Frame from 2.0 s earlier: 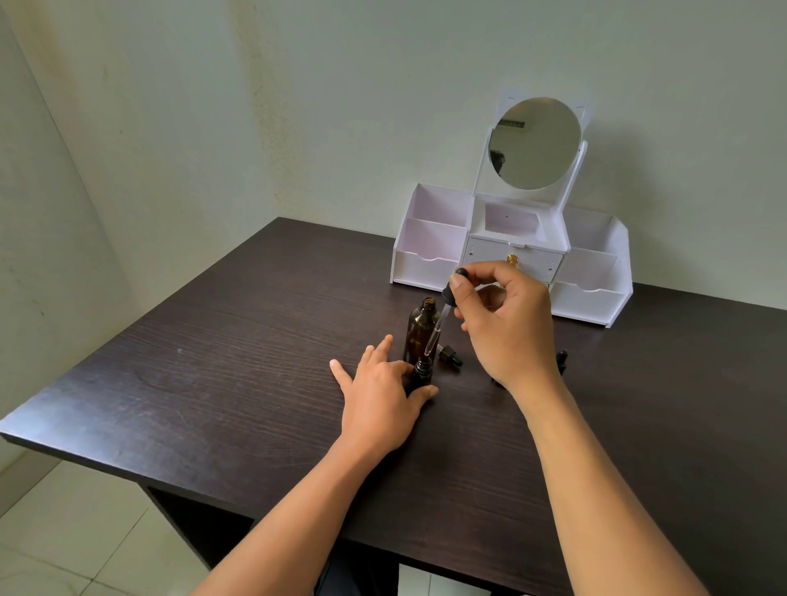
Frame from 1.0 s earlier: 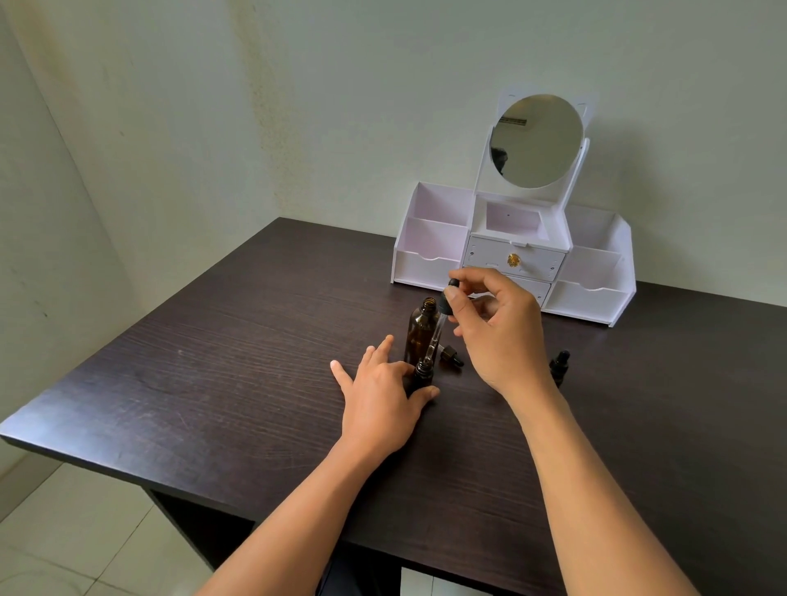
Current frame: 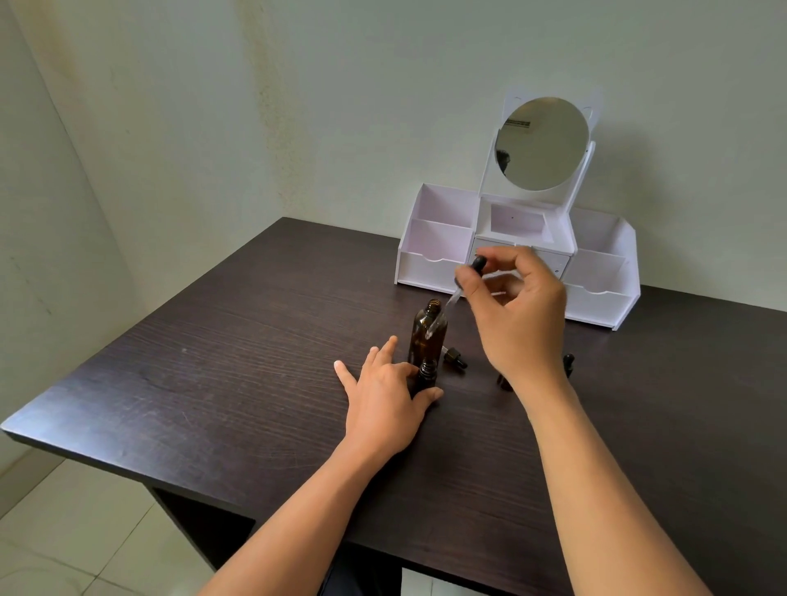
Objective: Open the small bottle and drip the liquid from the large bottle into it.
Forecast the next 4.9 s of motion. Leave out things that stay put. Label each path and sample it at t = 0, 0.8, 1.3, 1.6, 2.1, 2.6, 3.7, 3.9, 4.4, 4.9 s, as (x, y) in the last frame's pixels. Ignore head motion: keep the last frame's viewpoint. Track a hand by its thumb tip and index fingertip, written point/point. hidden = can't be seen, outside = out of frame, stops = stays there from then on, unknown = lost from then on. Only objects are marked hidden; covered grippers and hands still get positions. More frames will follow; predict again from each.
large glass dropper with black cap: (464, 281) (436, 302) stops
small black dropper cap: (454, 359) (454, 359) (451, 357) (475, 333) (440, 342) (432, 356) (428, 363) (433, 356) stops
right hand: (463, 268)/(477, 253) (454, 274)/(464, 252) (457, 362)/(453, 347) (483, 327)/(473, 319) (445, 328)/(429, 317) (409, 349)/(424, 338) (427, 360)/(409, 330) (408, 348)/(425, 323) (428, 364)/(418, 344) (411, 354)/(428, 352)

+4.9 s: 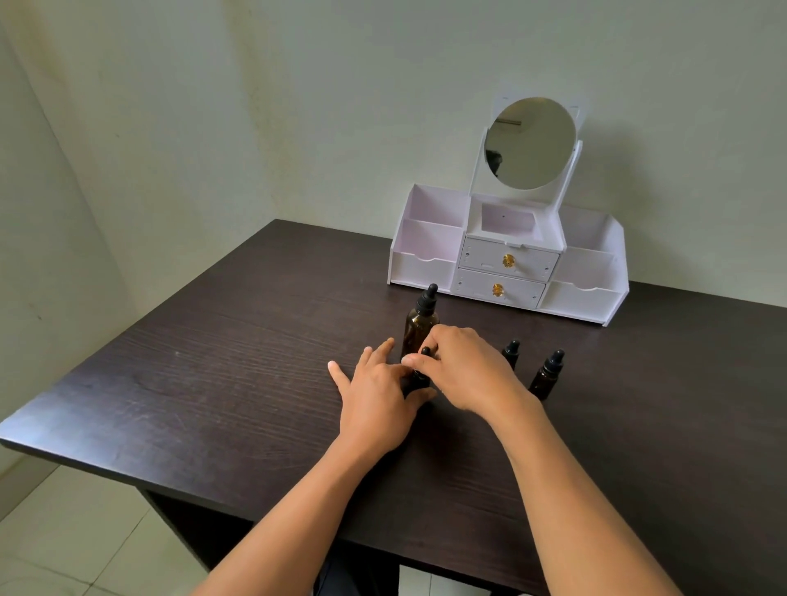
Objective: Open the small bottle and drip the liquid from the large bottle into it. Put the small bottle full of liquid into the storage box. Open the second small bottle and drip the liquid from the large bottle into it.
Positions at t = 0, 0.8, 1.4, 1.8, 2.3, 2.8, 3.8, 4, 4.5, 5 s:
small amber glass bottle: (416, 382) (422, 382) (518, 270) (538, 209) (537, 230) stops
small black dropper cap: (425, 355) (436, 357) (535, 239) (552, 187) (545, 213) (542, 221) stops
small amber glass bottle: (509, 360) (509, 360) (509, 360) (509, 360) (509, 360) (509, 360) (509, 360) (505, 374) (415, 382) (406, 381)
small black dropper cap: (513, 348) (513, 348) (513, 348) (513, 348) (513, 348) (513, 348) (513, 348) (513, 349) (428, 350) (416, 357)
left hand: (429, 383)/(420, 367) (437, 392)/(418, 374) (444, 351)/(402, 318) (441, 348)/(413, 328) (442, 348)/(414, 326) (441, 348)/(412, 325) (434, 353)/(408, 328) (435, 355)/(403, 319) (438, 387)/(405, 363) (424, 379)/(413, 365)
right hand: (404, 352)/(420, 350) (419, 356)/(432, 353) (525, 250)/(528, 234) (549, 182)/(550, 176) (547, 213)/(538, 210) (542, 228)/(533, 212) (505, 343)/(504, 318) (505, 351)/(499, 336) (409, 353)/(423, 339) (406, 362)/(405, 346)

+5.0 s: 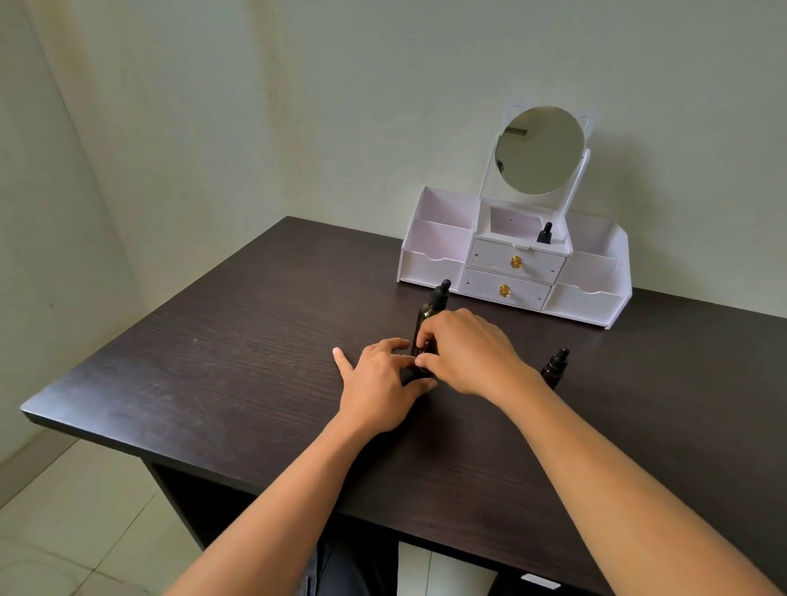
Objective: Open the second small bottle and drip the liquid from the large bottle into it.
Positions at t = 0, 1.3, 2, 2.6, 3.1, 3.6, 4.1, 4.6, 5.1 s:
small black dropper cap: (428, 349) (435, 335) (462, 337) (461, 346) stops
right hand: (417, 354)/(417, 340) (426, 333)/(418, 328) (470, 337)/(468, 331) (474, 332)/(473, 318) (446, 281)/(441, 280) (443, 279)/(444, 275) (445, 278)/(441, 282) (443, 278)/(442, 273) (443, 279)/(440, 281)

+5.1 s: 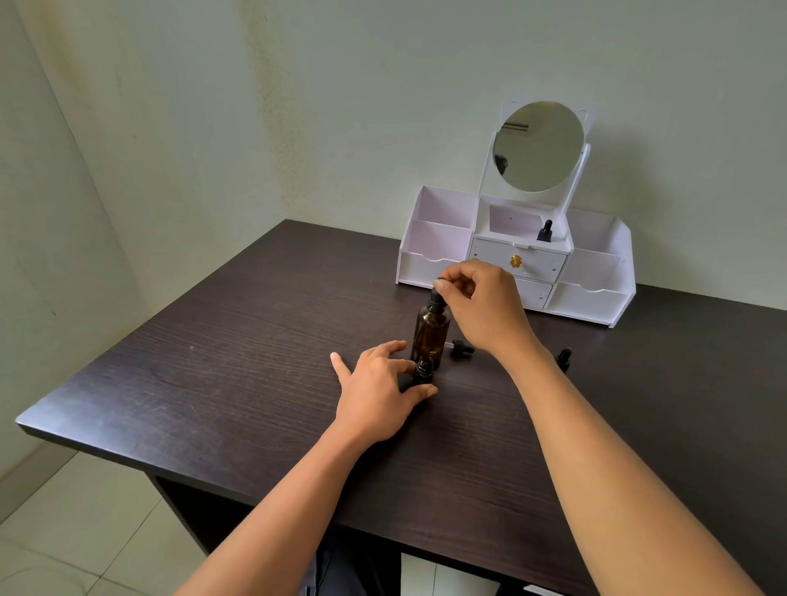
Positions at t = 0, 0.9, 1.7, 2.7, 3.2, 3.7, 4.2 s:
large glass dropper with black cap: (438, 300) (437, 300) (437, 301) (477, 232) (462, 291) (451, 306) (448, 312)
right hand: (439, 281)/(437, 284) (434, 280)/(438, 271) (435, 277)/(443, 264) (490, 205)/(484, 205) (471, 270)/(479, 264) (457, 284)/(463, 282) (440, 299)/(452, 294)

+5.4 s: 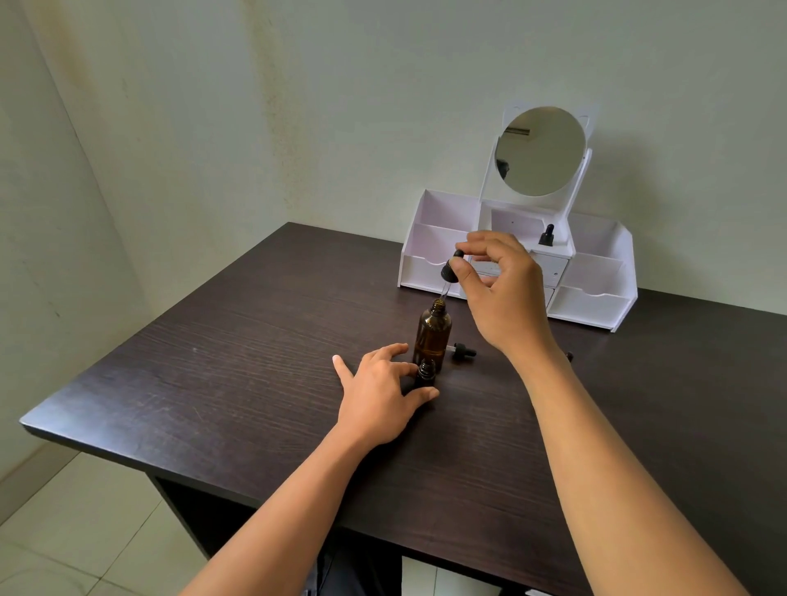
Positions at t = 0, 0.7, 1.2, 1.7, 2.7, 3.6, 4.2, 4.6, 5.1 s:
large glass dropper with black cap: (450, 273) (444, 284) (441, 291) (439, 301) (441, 290) (462, 296) (453, 310) stops
right hand: (456, 259)/(456, 247) (448, 267)/(446, 262) (442, 276)/(441, 272) (439, 280)/(439, 273) (441, 273)/(441, 269) (471, 276)/(477, 269) (459, 288)/(463, 283) (460, 288)/(464, 291) (444, 300)/(456, 290)

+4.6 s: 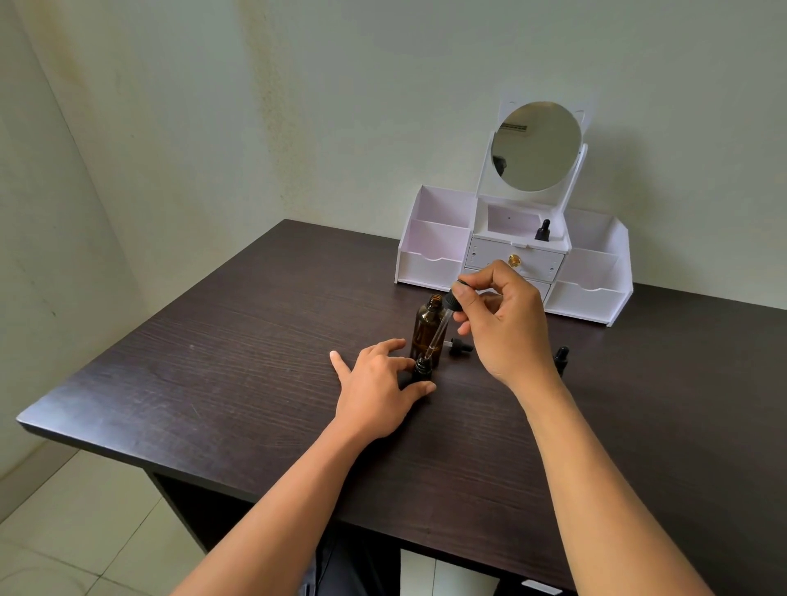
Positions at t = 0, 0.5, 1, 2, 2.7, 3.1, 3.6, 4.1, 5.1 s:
large glass dropper with black cap: (450, 305) (447, 305) (445, 309) (462, 255) (441, 276) (441, 283) (436, 292) (435, 298) (439, 283)
right hand: (456, 283)/(460, 285) (440, 295)/(452, 284) (438, 298)/(447, 287) (459, 245)/(470, 231) (444, 262)/(444, 256) (445, 266)/(444, 261) (437, 277)/(437, 271) (436, 280)/(436, 274) (440, 266)/(441, 265)

